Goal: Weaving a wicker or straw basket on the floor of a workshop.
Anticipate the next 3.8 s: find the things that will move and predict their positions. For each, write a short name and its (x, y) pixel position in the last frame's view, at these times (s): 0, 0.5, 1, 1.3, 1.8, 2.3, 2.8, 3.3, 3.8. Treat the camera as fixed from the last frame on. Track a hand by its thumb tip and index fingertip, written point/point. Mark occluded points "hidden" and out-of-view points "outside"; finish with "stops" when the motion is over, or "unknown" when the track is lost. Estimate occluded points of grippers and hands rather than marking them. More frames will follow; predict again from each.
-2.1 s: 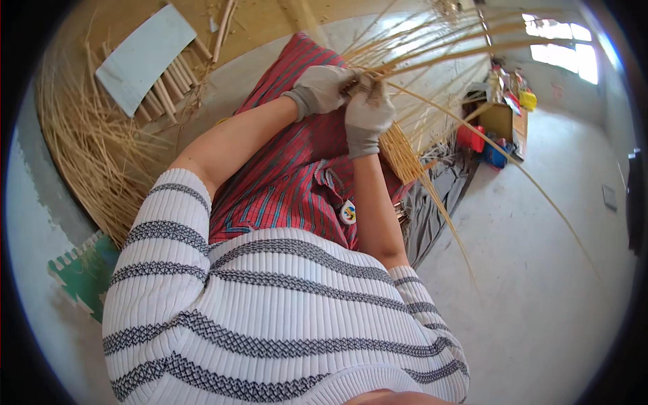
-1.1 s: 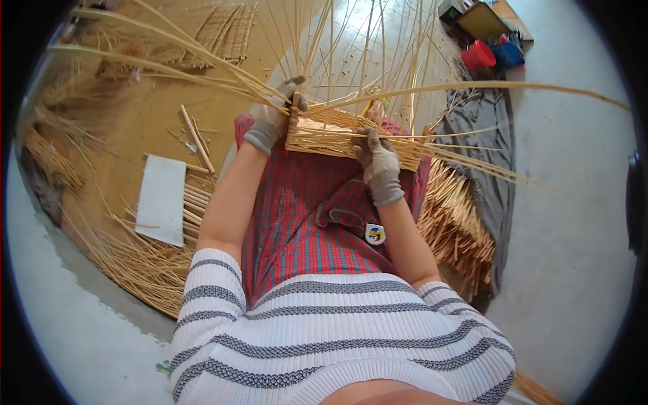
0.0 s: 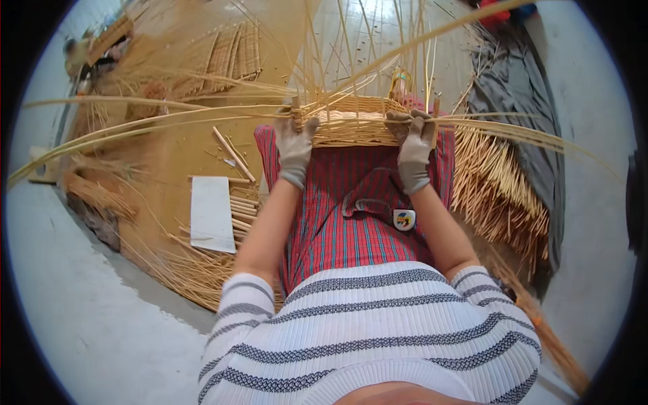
rectangular wicker basket: (356, 123) (375, 123) (388, 120) (376, 120) (393, 124) (382, 128) stops
white tape measure: (404, 219) (404, 219) (404, 219) (404, 219) (404, 219) (404, 219) (402, 164) (396, 107) (453, 103)
left hand: (316, 122)/(296, 111) (369, 109)/(358, 122) (374, 89)/(346, 71) (420, 140)/(397, 87) (382, 133)/(393, 90) (382, 150)/(391, 125) (382, 185)/(387, 184) (278, 97)/(285, 94) (294, 102)/(295, 100)
right hand: (417, 118)/(415, 108) (375, 49)/(362, 25) (445, 111)/(447, 99) (450, 86)/(454, 85) (415, 126)/(420, 93) (394, 203)/(386, 181) (382, 193)/(378, 173) (389, 106)/(393, 106) (444, 97)/(448, 100)

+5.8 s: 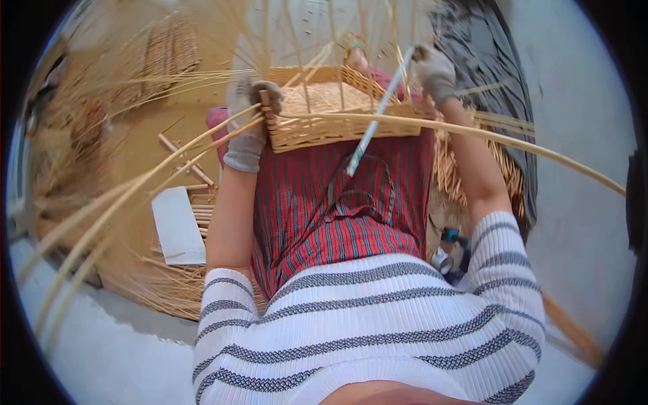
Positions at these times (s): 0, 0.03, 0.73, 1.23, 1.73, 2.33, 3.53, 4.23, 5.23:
rectangular wicker basket: (342, 109) (340, 107) (334, 111) (334, 111) (334, 111) (325, 106) (331, 108) (335, 106) (335, 111)
white tape measure: (417, 55) (417, 53) (425, 81) (423, 82) (411, 89) (389, 205) stops
left hand: (236, 79)/(271, 90) (238, 77)/(273, 90) (234, 83)/(253, 85) (244, 95)/(248, 91) (228, 124)/(227, 124) (398, 133)/(404, 79) (387, 37)/(374, 32) (267, 155)/(250, 119) (269, 155)/(248, 127)
right hand: (413, 54)/(415, 55) (410, 55)/(411, 53) (425, 83)/(423, 84) (420, 85)/(418, 80) (415, 99)/(411, 95) (436, 106)/(431, 99) (377, 95)/(395, 88) (248, 77)/(265, 73) (310, 71)/(288, 86)

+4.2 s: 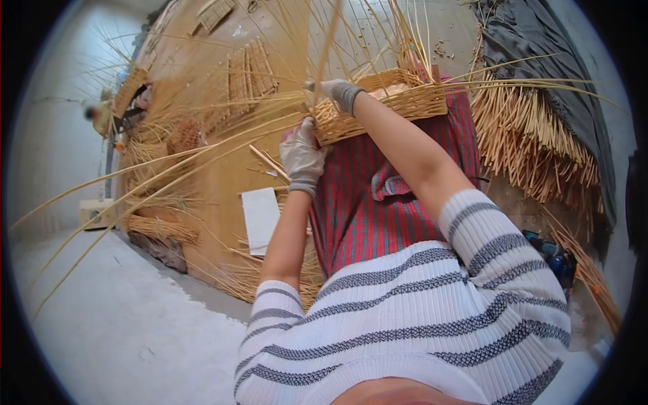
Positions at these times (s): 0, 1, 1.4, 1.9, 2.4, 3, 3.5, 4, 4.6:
rectangular wicker basket: (383, 103) (381, 107) (369, 104) (372, 100) (368, 104) (376, 106) (372, 107) stops
left hand: (328, 149)/(309, 120) (332, 150)/(311, 128) (339, 122)/(325, 110) (349, 110)/(349, 112) (391, 81)/(391, 89) (291, 129)/(287, 135) (270, 109)/(288, 107) (286, 107)/(293, 99) (335, 116)/(310, 110)
right hand: (303, 88)/(321, 85) (340, 74)/(329, 89) (395, 84)/(390, 85) (386, 57)/(388, 35) (377, 30)/(372, 17) (356, 157)/(351, 151) (294, 218)/(292, 211) (390, 89)/(384, 92) (356, 90)/(357, 87)

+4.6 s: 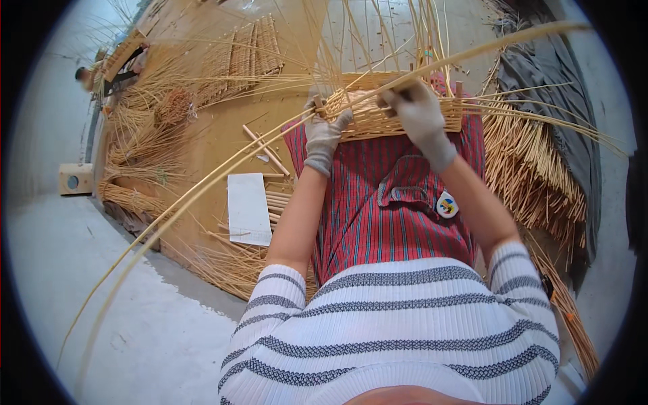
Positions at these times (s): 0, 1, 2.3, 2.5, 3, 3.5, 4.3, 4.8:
left hand: (349, 111)/(322, 99) (339, 123)/(323, 113) (420, 124)/(436, 91) (430, 129)/(442, 90) (448, 132)/(453, 81) (398, 84)/(401, 85) (328, 125)/(316, 116) (341, 128)/(335, 114)
right hand: (383, 90)/(384, 87) (433, 84)/(448, 69) (462, 75)/(474, 71) (469, 89)/(471, 87) (506, 105)/(509, 98) (440, 63)/(441, 48) (367, 110)/(370, 83) (424, 79)/(427, 75)

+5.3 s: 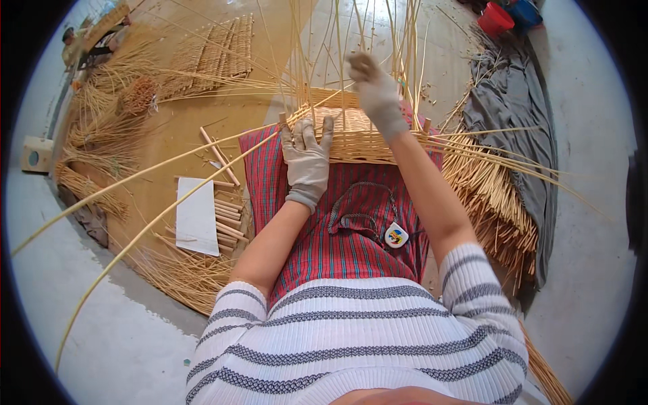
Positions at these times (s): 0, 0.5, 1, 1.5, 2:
left hand: (317, 147)/(330, 119) (360, 164)/(363, 118) (371, 164)/(379, 127) (248, 105)/(284, 112) (292, 135)/(289, 116)
right hand: (352, 72)/(354, 54) (416, 112)/(421, 106) (429, 152)/(423, 148) (275, 188)/(261, 179) (372, 131)/(369, 125)

